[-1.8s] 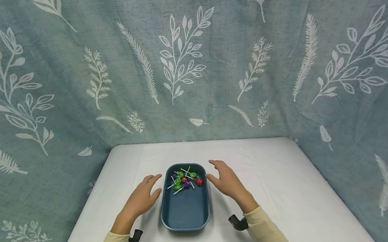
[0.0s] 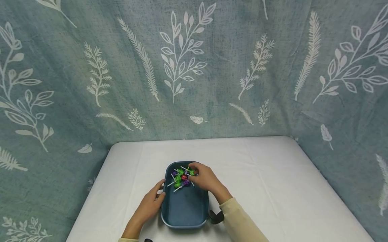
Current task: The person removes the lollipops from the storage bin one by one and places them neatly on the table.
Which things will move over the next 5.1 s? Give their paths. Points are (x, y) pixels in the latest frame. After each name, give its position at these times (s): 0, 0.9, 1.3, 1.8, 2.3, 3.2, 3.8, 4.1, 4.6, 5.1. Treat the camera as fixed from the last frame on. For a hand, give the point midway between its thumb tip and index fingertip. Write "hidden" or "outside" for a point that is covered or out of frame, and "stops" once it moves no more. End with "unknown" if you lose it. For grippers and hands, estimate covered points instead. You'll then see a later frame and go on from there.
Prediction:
purple lollipop: (186, 183) (186, 183) (186, 183) (183, 186) (183, 184) (200, 168) (219, 164) (224, 167) (223, 175) (223, 176)
right hand: (194, 170) (191, 176) (190, 180) (189, 182) (189, 181) (204, 166) (222, 163) (227, 166) (227, 173) (227, 173)

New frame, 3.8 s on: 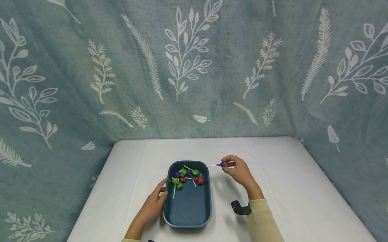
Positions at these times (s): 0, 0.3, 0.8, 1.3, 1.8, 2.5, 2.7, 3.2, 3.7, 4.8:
purple lollipop: (222, 165) (228, 167) (226, 175) stops
right hand: (226, 163) (231, 166) (230, 173) (230, 173) (229, 163) (213, 160) (208, 160) (197, 162) (189, 169) (183, 183)

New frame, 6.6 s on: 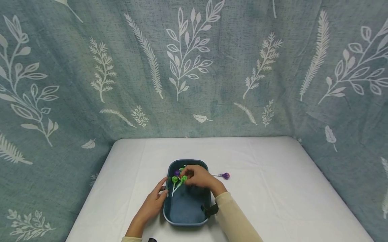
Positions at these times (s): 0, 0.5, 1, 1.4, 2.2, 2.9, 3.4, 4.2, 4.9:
green lollipop: (184, 179) (203, 170) (220, 168) (230, 171) (227, 181) stops
right hand: (189, 178) (206, 168) (223, 166) (231, 169) (230, 179) (232, 178) (228, 169) (198, 168) (186, 176)

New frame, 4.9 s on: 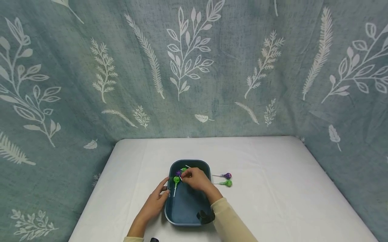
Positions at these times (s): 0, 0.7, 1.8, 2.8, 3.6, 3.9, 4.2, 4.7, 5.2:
purple lollipop: (179, 173) (179, 173) (177, 175) (180, 180) (183, 174) (187, 169) (192, 166) (206, 166) (223, 171)
right hand: (187, 176) (185, 169) (184, 171) (185, 179) (188, 173) (191, 169) (196, 166) (209, 166) (225, 170)

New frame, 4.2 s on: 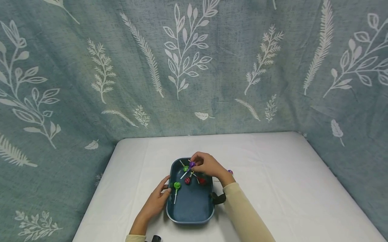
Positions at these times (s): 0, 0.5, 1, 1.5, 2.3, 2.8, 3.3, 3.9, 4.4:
purple lollipop: (192, 164) (207, 164) (224, 169) (234, 179) (232, 186) stops
right hand: (196, 164) (209, 164) (226, 168) (236, 178) (235, 185) (237, 179) (219, 166) (195, 164) (184, 173)

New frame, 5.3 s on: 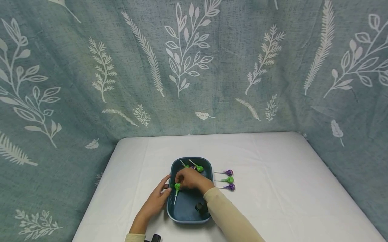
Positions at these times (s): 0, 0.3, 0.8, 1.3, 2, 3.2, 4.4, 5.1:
green lollipop: (178, 186) (180, 183) (184, 174) (196, 167) (225, 175) (234, 194) stops
right hand: (183, 183) (186, 180) (190, 173) (201, 165) (228, 173) (238, 192) (213, 160) (195, 161)

